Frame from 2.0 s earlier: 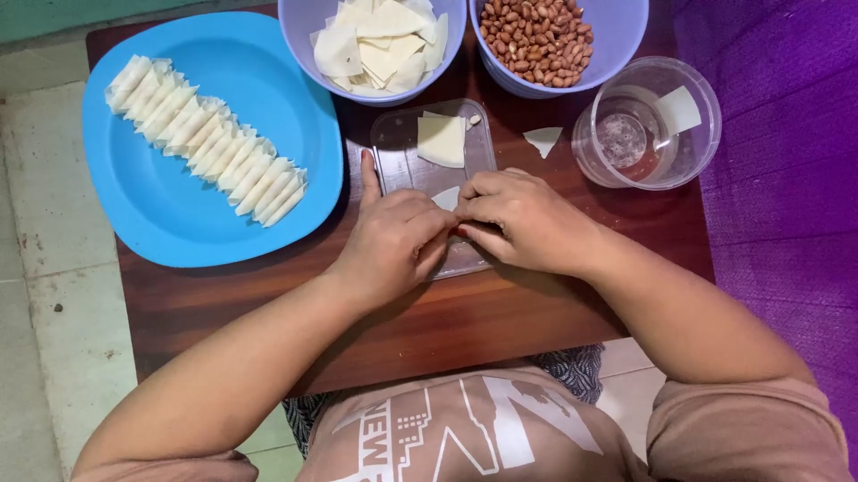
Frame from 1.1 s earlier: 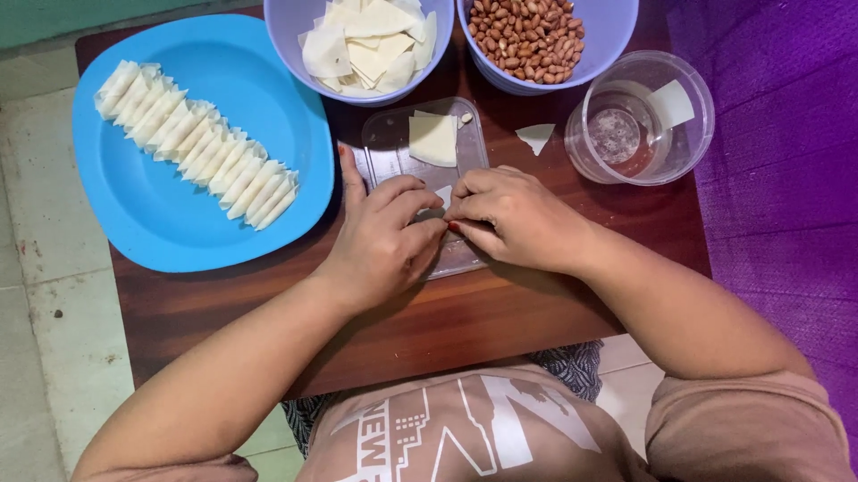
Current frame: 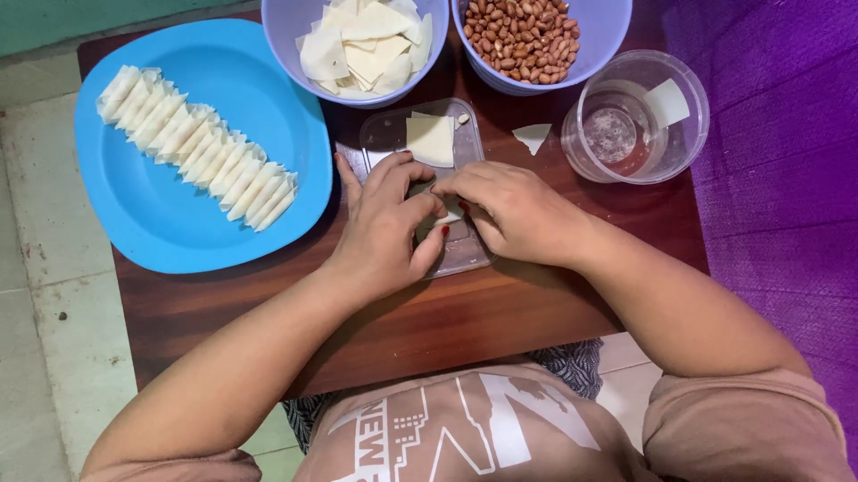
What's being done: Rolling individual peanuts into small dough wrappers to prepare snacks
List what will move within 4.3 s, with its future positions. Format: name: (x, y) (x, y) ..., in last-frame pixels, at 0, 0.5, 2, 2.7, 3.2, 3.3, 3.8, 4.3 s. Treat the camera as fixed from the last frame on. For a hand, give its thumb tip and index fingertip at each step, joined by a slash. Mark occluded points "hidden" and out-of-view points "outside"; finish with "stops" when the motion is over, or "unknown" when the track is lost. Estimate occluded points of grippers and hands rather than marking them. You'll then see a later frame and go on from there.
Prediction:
left hand: (442, 227)/(437, 218) (441, 215)/(438, 211) (446, 213)/(442, 204) (440, 210)/(437, 207) (446, 207)/(443, 203) (445, 207)/(440, 203) (441, 199)/(436, 194) (441, 200)/(437, 191)
right hand: (472, 199)/(438, 191) (456, 212)/(449, 204) (477, 196)/(449, 204) (454, 217)/(459, 206) (453, 210)/(464, 208) (459, 206)/(461, 205) (453, 206)/(458, 197) (459, 193)/(459, 199)

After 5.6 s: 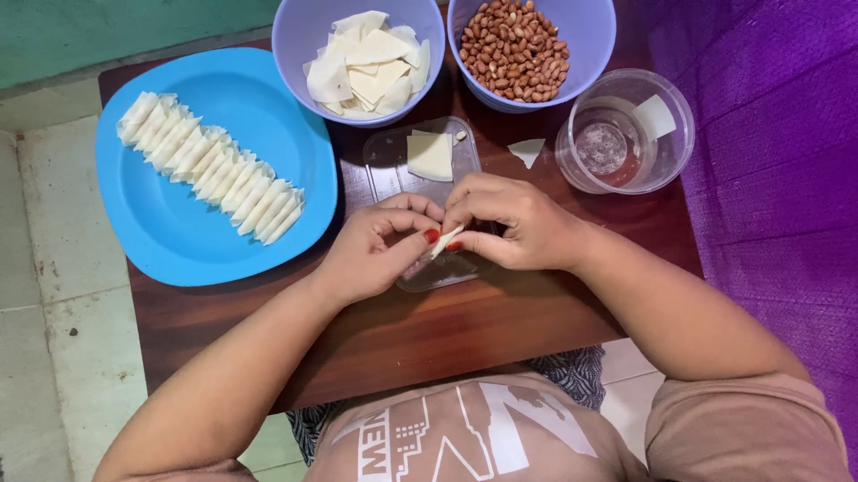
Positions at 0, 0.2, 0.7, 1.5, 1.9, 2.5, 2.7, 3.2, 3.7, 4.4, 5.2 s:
dough wrapper rolled around peanuts: (446, 241) (451, 224) (459, 214) (450, 211) (449, 210) (412, 197) (248, 125) (171, 137) (193, 143) (194, 141) hidden
left hand: (432, 239)/(444, 244) (439, 242)/(436, 221) (447, 232)/(458, 216) (435, 220)/(437, 212) (436, 221)/(438, 216) (399, 213)/(405, 211) (227, 151)/(245, 139) (155, 154)/(158, 136) (183, 157)/(188, 142) (176, 152)/(185, 142) (297, 99)/(307, 92)
right hand: (448, 239)/(449, 235) (451, 229)/(453, 223) (446, 225)/(454, 221) (450, 215)/(449, 219) (447, 221)/(447, 213) (448, 220)/(440, 201) (448, 213)/(442, 194) (457, 217)/(446, 196) (451, 223)/(444, 210) (452, 223)/(448, 217) (453, 220)/(449, 219)

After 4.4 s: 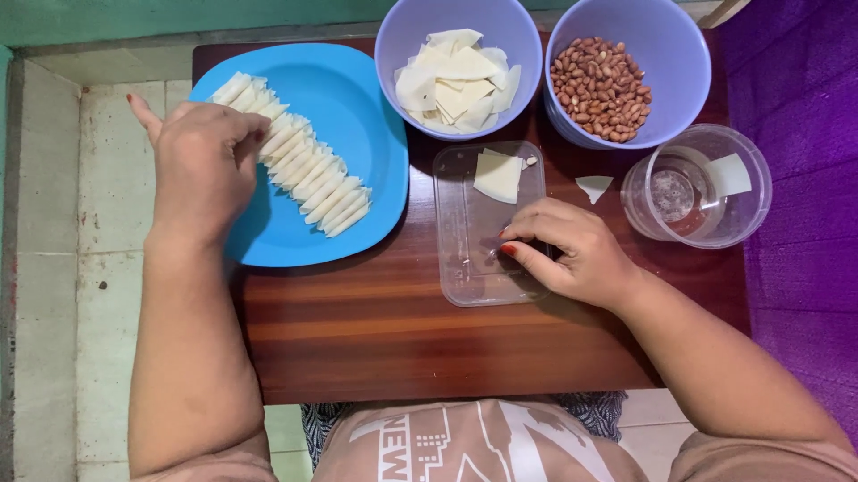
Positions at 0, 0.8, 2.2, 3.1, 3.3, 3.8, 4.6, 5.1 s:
small stack of dough wrappers: hidden hidden hidden (490, 213) (491, 218) (505, 219) (513, 220) (513, 223)
left hand: (255, 135)/(266, 127) (391, 106)/(402, 101) (447, 83)/(445, 83) (470, 217)/(477, 207) (480, 226)/(484, 212) (492, 243)/(502, 226) stops
right hand: (512, 248)/(509, 241) (512, 245)/(509, 243) (518, 238)/(515, 236) (510, 230)/(511, 216) (503, 238)/(506, 225) (509, 239)/(506, 236) (513, 233)/(509, 236) (514, 238)/(513, 243)

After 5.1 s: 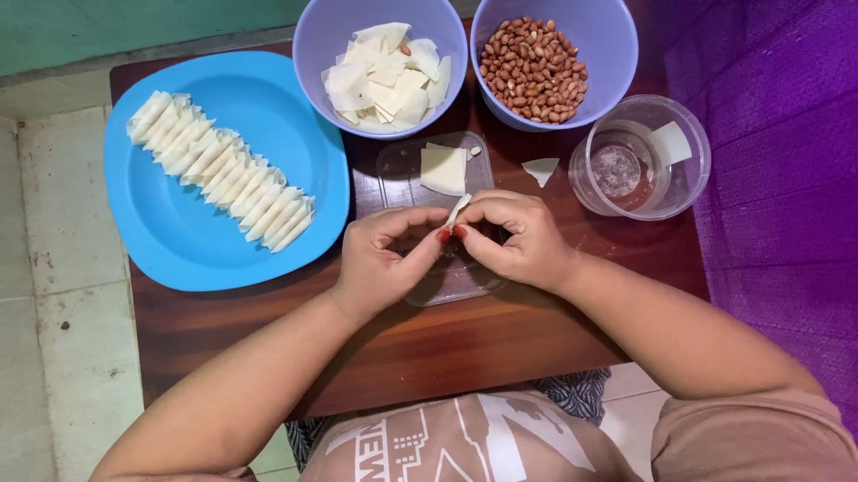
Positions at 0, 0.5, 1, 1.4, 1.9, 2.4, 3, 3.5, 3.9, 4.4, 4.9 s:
small stack of dough wrappers: (456, 213) (449, 223) (453, 215) (453, 219) (440, 220) (455, 222) (430, 213) (428, 211) (414, 202) (428, 205) (440, 206)
thin triangular dough wrapper: hidden hidden hidden hidden hidden hidden (438, 229) (439, 228) (431, 236) (439, 251) (439, 251)
left hand: (443, 234)/(446, 214) (443, 231)/(443, 211) (442, 230)/(442, 200) (445, 231)/(448, 205) (433, 218)/(444, 213) (446, 235)/(451, 234) (418, 220)/(421, 217) (413, 212)/(419, 209) (405, 202)/(409, 197) (416, 206)/(418, 199) (425, 214)/(427, 205)
right hand: (458, 228)/(458, 233) (452, 240)/(459, 230) (452, 224)/(459, 229) (452, 233)/(461, 237) (448, 238)/(456, 241) (449, 230)/(459, 230) (452, 223)/(457, 229) (452, 230)/(458, 237) (457, 248)/(456, 255) (463, 237)/(463, 240) (463, 196)/(455, 186)

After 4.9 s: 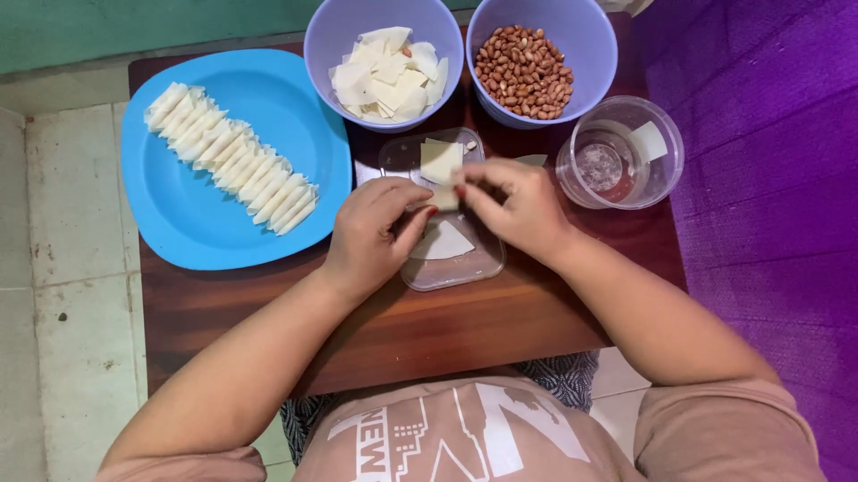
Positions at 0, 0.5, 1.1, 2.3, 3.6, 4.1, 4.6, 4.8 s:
small stack of dough wrappers: (444, 198) (437, 172) stops
reddish-brown peanut: hidden hidden hidden hidden (452, 240) (453, 240) (462, 229) (457, 214)
left hand: (429, 205)/(432, 196) (434, 228)/(437, 220) (446, 256)/(459, 229) (431, 237)/(435, 233) (436, 234)/(439, 219) (428, 220)/(439, 201) (435, 231)/(428, 230) (448, 247)/(432, 249)
right hand: (466, 190)/(458, 179) (478, 186)/(458, 179) (584, 92)/(574, 72) (467, 229)/(468, 232) (460, 240)/(460, 234) (458, 241)/(459, 232) (466, 228)/(462, 225) (468, 226)/(470, 227)

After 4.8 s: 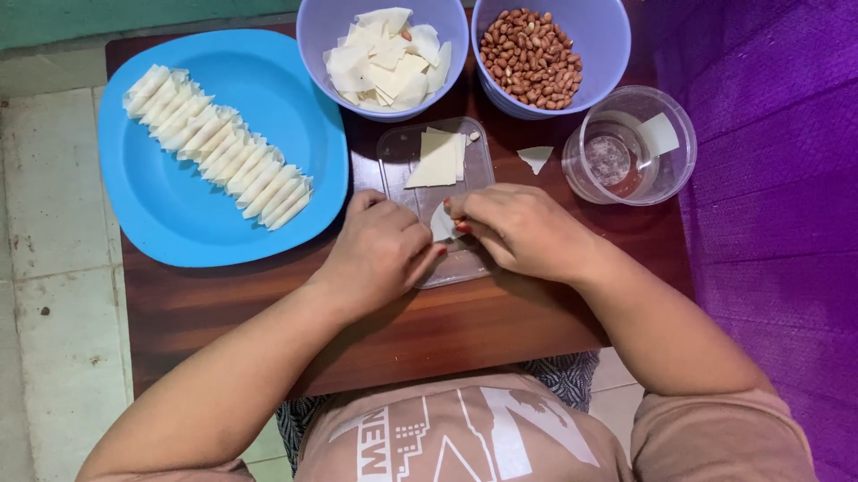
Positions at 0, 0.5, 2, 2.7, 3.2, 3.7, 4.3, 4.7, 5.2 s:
thin triangular dough wrapper: (442, 224) (451, 226) (444, 208) (438, 199) stops
left hand: (441, 241)/(424, 243) (446, 253)/(436, 244) (439, 228)/(441, 217) (443, 237)/(440, 223) (439, 229)/(441, 222) (440, 230)/(439, 222) (437, 228)/(439, 222) (440, 227)/(438, 221) (442, 229)/(441, 230)
right hand: (462, 220)/(463, 221) (474, 205)/(467, 210) (462, 217)/(458, 212) (455, 222)/(452, 224) (452, 233)/(452, 225) (456, 222)/(457, 224) stops

